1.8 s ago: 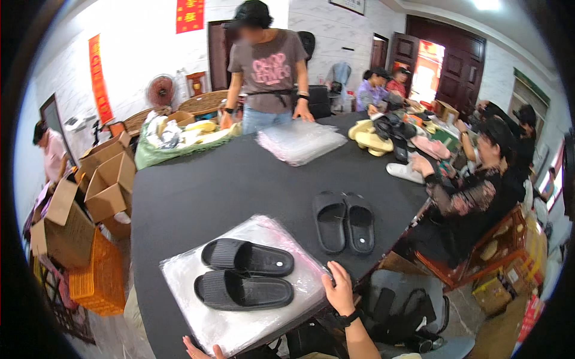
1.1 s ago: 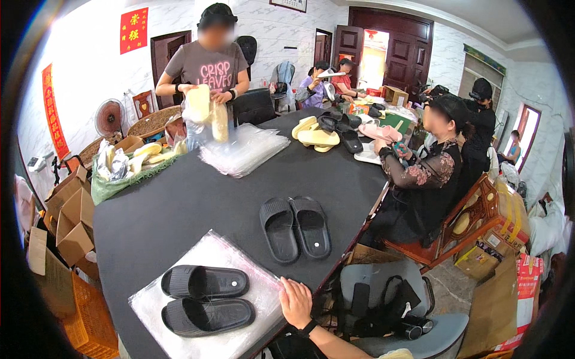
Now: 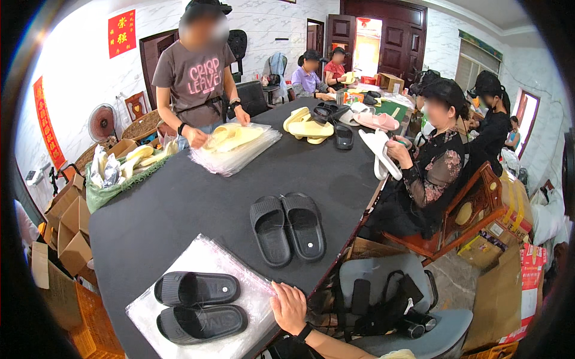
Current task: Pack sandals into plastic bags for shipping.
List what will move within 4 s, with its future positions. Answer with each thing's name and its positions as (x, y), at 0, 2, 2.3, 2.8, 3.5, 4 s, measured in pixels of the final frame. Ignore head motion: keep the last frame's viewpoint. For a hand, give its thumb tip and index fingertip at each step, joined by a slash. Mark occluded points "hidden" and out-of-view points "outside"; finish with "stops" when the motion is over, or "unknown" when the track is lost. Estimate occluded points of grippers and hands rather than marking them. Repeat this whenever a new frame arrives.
stack of clear plastic bags: (203, 307) (199, 308) (200, 308) (215, 288) (202, 292) (215, 291)
left hand: outside outside outside outside/(192, 355) (178, 357)/(173, 346) outside/(179, 354)
right hand: (271, 299)/(274, 283) (269, 274)/(277, 279) (255, 263)/(241, 273) (266, 272)/(257, 263) (252, 276)/(255, 273) (222, 312)/(214, 292)

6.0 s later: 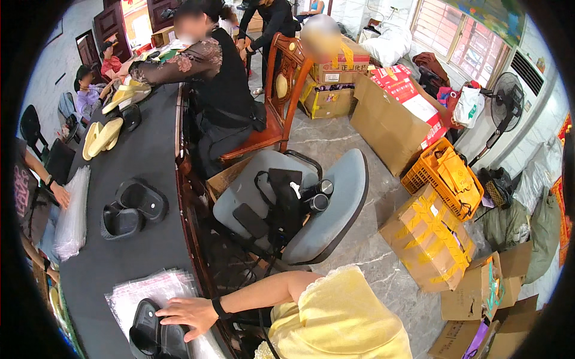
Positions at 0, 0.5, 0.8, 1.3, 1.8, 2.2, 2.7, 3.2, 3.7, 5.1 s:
right hand: (190, 340)/(163, 321) (191, 341)/(164, 323) (193, 338)/(166, 320) (192, 328)/(168, 310) (179, 325)/(157, 310) (178, 337)/(155, 327) (177, 328)/(153, 316) (179, 324)/(154, 308) (180, 322)/(154, 306) (188, 327)/(163, 308)

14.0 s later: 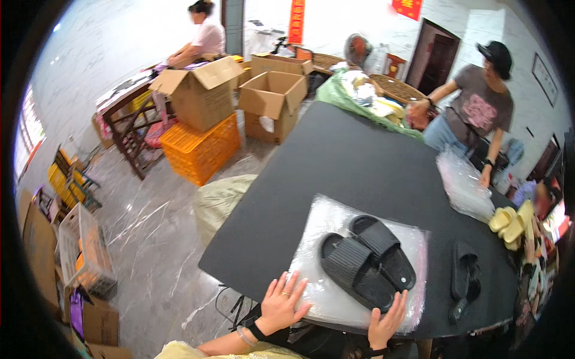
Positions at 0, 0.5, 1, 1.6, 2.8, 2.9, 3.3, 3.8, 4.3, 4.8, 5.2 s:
pair of black slide sandals: (367, 263) (367, 263) (368, 262) (348, 269) (369, 238) (372, 241) (411, 276) (395, 282) stops
right hand: (377, 307)/(400, 293) (383, 317)/(405, 295) (360, 258)/(374, 246) (343, 273)/(352, 263) (369, 232)/(377, 237) (377, 232)/(383, 238) (415, 273)/(423, 277) (396, 282)/(405, 278) (395, 282)/(405, 278) (402, 284)/(412, 276) (400, 281)/(409, 275)

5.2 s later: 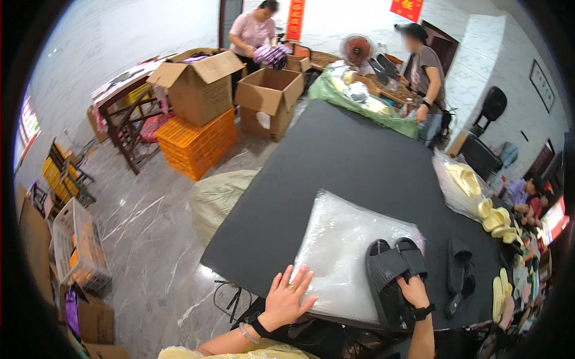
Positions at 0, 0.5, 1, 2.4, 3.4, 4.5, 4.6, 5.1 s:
left hand: (315, 299)/(312, 275) (311, 299)/(309, 275) (162, 212)/(154, 194) (234, 271)/(213, 241) (239, 270)/(217, 242) stops
right hand: (398, 278)/(406, 272) (397, 278)/(404, 276) (404, 279)/(412, 270) stops

